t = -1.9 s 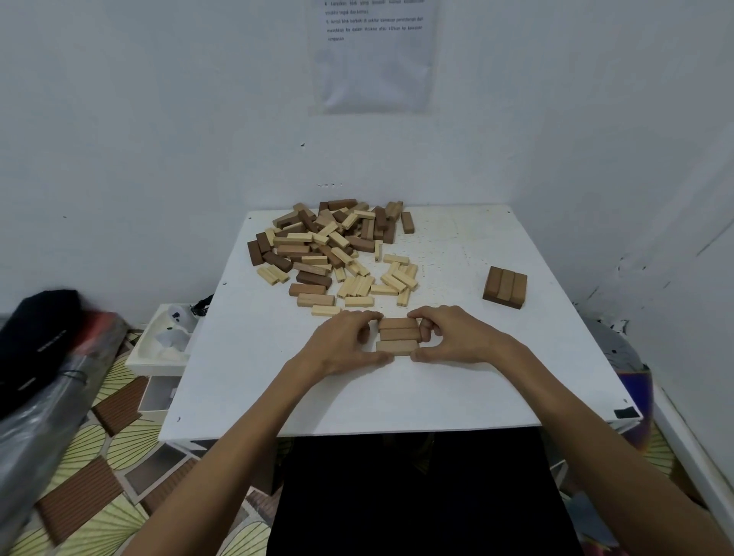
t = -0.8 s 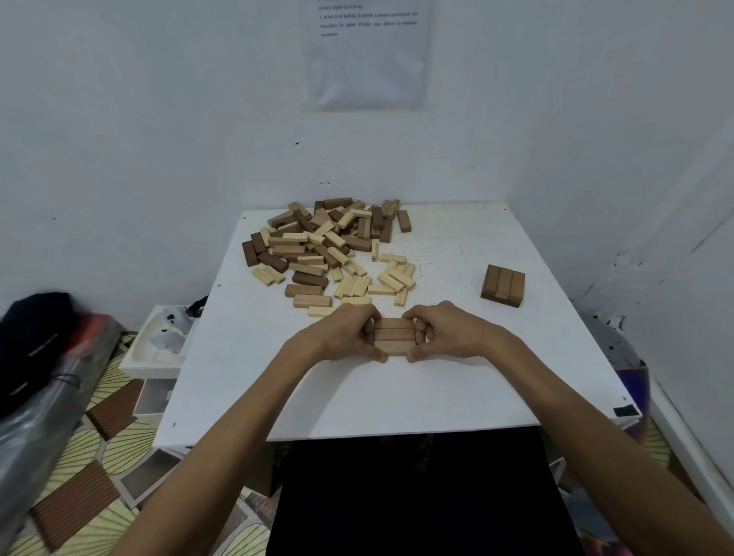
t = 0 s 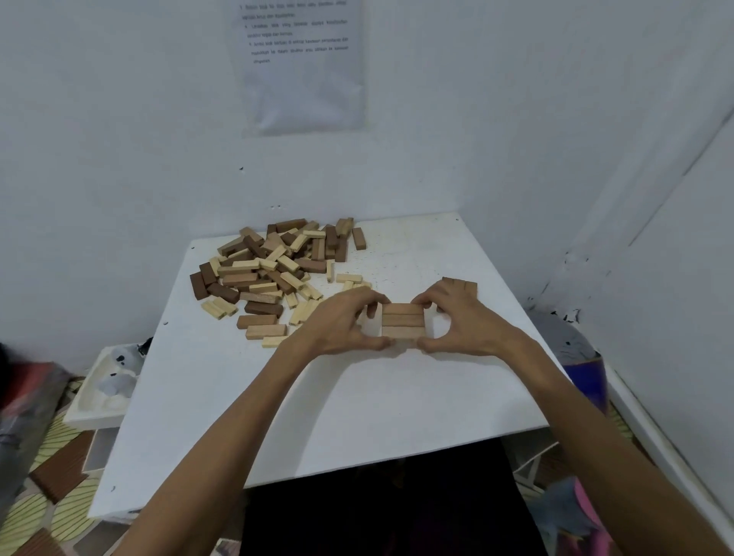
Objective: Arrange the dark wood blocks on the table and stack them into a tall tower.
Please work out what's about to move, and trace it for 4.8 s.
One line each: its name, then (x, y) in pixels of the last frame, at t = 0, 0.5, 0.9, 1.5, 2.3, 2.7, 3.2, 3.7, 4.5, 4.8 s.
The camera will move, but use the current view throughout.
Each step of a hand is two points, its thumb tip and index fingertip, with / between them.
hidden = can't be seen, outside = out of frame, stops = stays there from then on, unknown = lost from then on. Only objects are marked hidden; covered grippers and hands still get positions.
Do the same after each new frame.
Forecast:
row of three brown wooden blocks: (403, 320) (450, 288) (459, 286) stops
left hand: (392, 341)/(389, 305) (441, 303)/(440, 276) (449, 299)/(450, 273) (447, 300)/(448, 274) (448, 302)/(448, 275) (449, 304)/(447, 271) (441, 310)/(437, 266) (445, 308)/(444, 266) (445, 305)/(443, 273) (440, 303)/(437, 268)
right hand: (417, 344)/(413, 308) (462, 308)/(461, 277) (469, 305)/(471, 274) (469, 304)/(472, 274) (471, 304)/(472, 276) (470, 305)/(475, 269) (470, 315)/(478, 269) (468, 309)/(477, 272) (468, 308)/(478, 273) (463, 303)/(474, 265)

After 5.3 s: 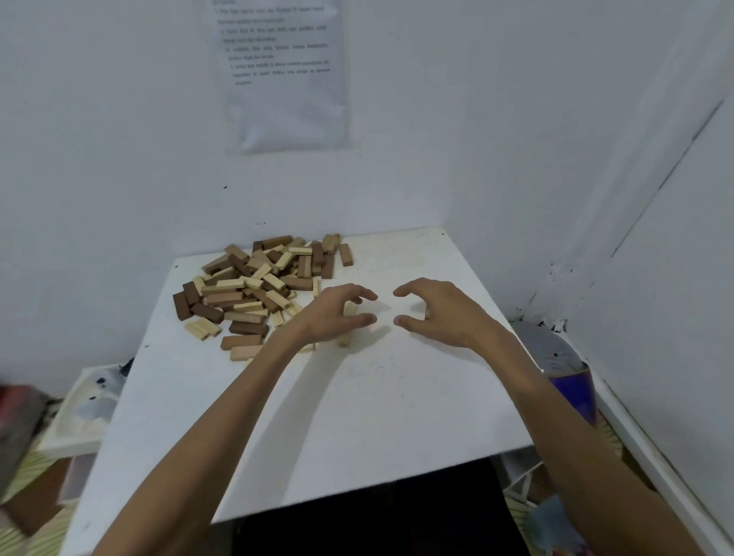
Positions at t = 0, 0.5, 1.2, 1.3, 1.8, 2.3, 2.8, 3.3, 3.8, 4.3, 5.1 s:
row of three dark-light-dark wooden blocks: hidden hidden (243, 341) (242, 343) (242, 351) (299, 403) (341, 412) (344, 409) (347, 408) (383, 369) (441, 300)
left hand: (374, 316)/(374, 298) (264, 350)/(263, 336) (236, 357)/(224, 351) (232, 359)/(223, 349) (230, 374)/(217, 333) (287, 415)/(270, 373) (327, 445)/(322, 374) (344, 437)/(336, 386) (348, 435)/(342, 385) (381, 391)/(377, 349) (437, 317)/(439, 284)
right hand: (397, 317)/(396, 291) (298, 352)/(295, 332) (264, 328)/(258, 329) (264, 331)/(258, 325) (275, 336)/(272, 309) (353, 412)/(348, 379) (370, 399)/(366, 373) (354, 431)/(350, 380) (353, 434)/(350, 384) (390, 393)/(387, 347) (445, 318)/(446, 287)

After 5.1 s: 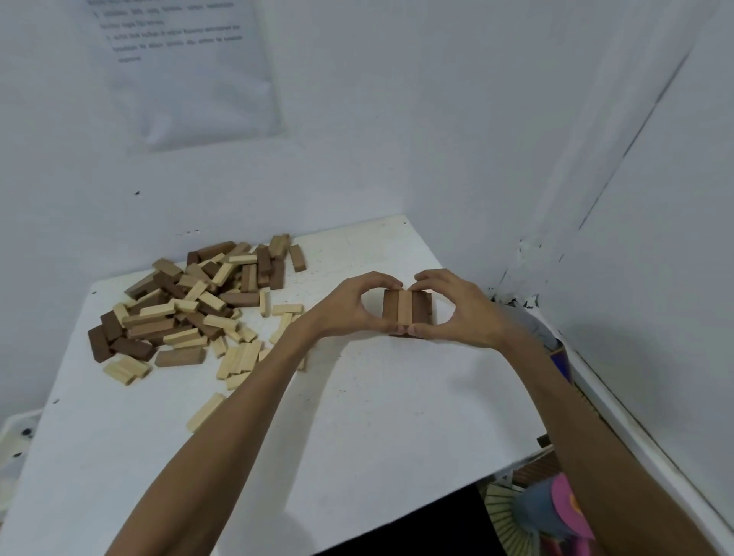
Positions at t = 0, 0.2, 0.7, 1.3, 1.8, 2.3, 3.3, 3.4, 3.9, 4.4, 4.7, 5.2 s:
left hand: (402, 328)/(401, 288) (406, 324)/(406, 287) (408, 322)/(408, 285) (408, 322)/(407, 285) (409, 321)/(409, 285) (407, 321)/(408, 286) (399, 327)/(400, 291) (399, 327)/(400, 291) (399, 325)/(400, 291) (398, 330)/(397, 286) (390, 325)/(386, 277) (316, 337)/(318, 313)
right hand: (410, 329)/(409, 291) (418, 327)/(416, 288) (418, 325)/(417, 285) (416, 325)/(416, 285) (417, 325)/(419, 287) (418, 323)/(418, 285) (423, 328)/(424, 288) (422, 328)/(424, 289) (423, 325)/(425, 291) (421, 330)/(427, 280) (413, 322)/(419, 274) (338, 338)/(336, 310)

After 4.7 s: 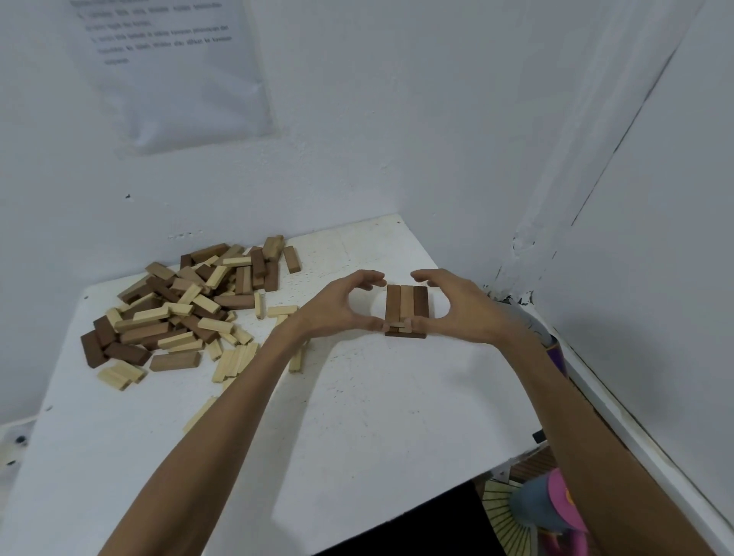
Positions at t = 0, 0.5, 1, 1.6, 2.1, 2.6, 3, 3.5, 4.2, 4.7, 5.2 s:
row of three wooden blocks with dark middle: hidden hidden hidden hidden (185, 346) (198, 347) (258, 408) (292, 445) stops
left hand: (385, 324)/(380, 276) (312, 338)/(313, 314) (185, 380)/(186, 360) (171, 380)/(176, 353) (172, 372)/(163, 339) (187, 368)/(171, 336) (223, 422)/(208, 387) (257, 452)/(260, 410) (295, 473)/(280, 405) (288, 470)/(272, 411) (286, 479)/(273, 426)
right hand: (408, 322)/(414, 274) (334, 339)/(331, 311) (217, 378)/(217, 352) (220, 333)/(209, 308) (184, 344)/(215, 294) (214, 347)/(228, 295) (280, 421)/(294, 352) (314, 458)/(304, 400) (305, 464)/(299, 400) (306, 460)/(295, 404) (308, 464)/(298, 406)

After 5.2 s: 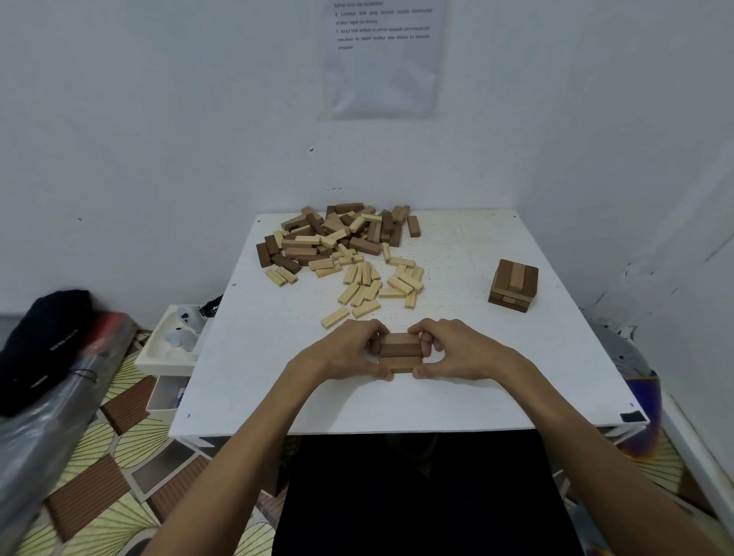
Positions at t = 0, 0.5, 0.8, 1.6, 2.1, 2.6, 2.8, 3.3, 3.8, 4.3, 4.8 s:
row of three wooden blocks with dark middle: (400, 351) (401, 351) (400, 351) (429, 320) (494, 278) (518, 269) stops
left hand: (393, 375)/(387, 338) (395, 375)/(387, 336) (393, 375)/(386, 339) (420, 339)/(416, 303) (483, 294)/(483, 263) (505, 280)/(506, 254) (508, 283)/(507, 256) (507, 283)/(508, 257) (508, 283)/(509, 257) (507, 283)/(508, 258) (505, 286)/(508, 249)
right hand: (412, 370)/(409, 330) (413, 370)/(408, 330) (413, 370)/(408, 332) (444, 342)/(439, 304) (507, 298)/(508, 264) (528, 286)/(533, 257) (530, 288)/(534, 258) (529, 288)/(533, 260) (529, 289)/(534, 260) (530, 288)/(533, 259) (529, 285)/(537, 247)

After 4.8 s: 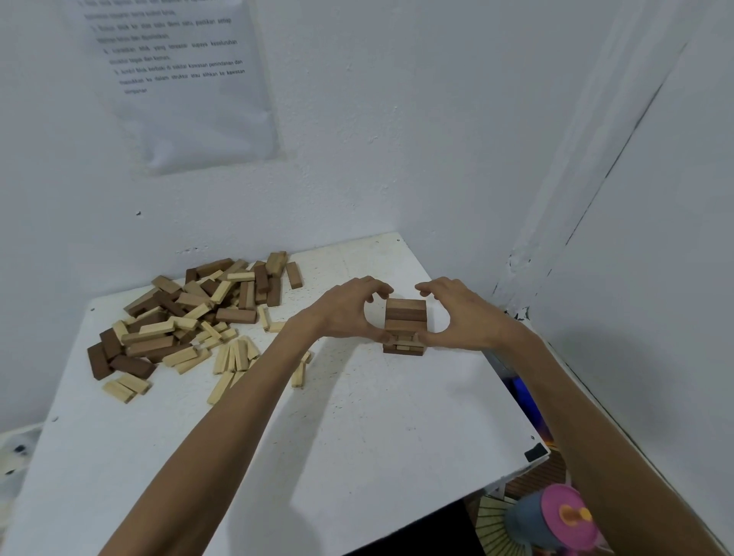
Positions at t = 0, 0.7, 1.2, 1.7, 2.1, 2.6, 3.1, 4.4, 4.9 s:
row of three wooden blocks with light middle: hidden hidden hidden hidden (278, 285) (285, 301) (304, 425) (301, 457) (301, 460)
left hand: (393, 339)/(391, 292) (324, 339)/(324, 316) (258, 329)/(259, 314) (262, 296)/(263, 275) (264, 296)/(258, 277) (270, 319)/(252, 270) (279, 440)/(268, 376) (294, 492)/(289, 428) (298, 499)/(291, 435)
right hand: (416, 334)/(417, 285) (344, 338)/(340, 311) (287, 330)/(286, 312) (272, 312)/(273, 297) (283, 296)/(299, 284) (294, 314)/(310, 280) (321, 449)/(328, 388) (309, 488)/(300, 430) (309, 489)/(302, 427)

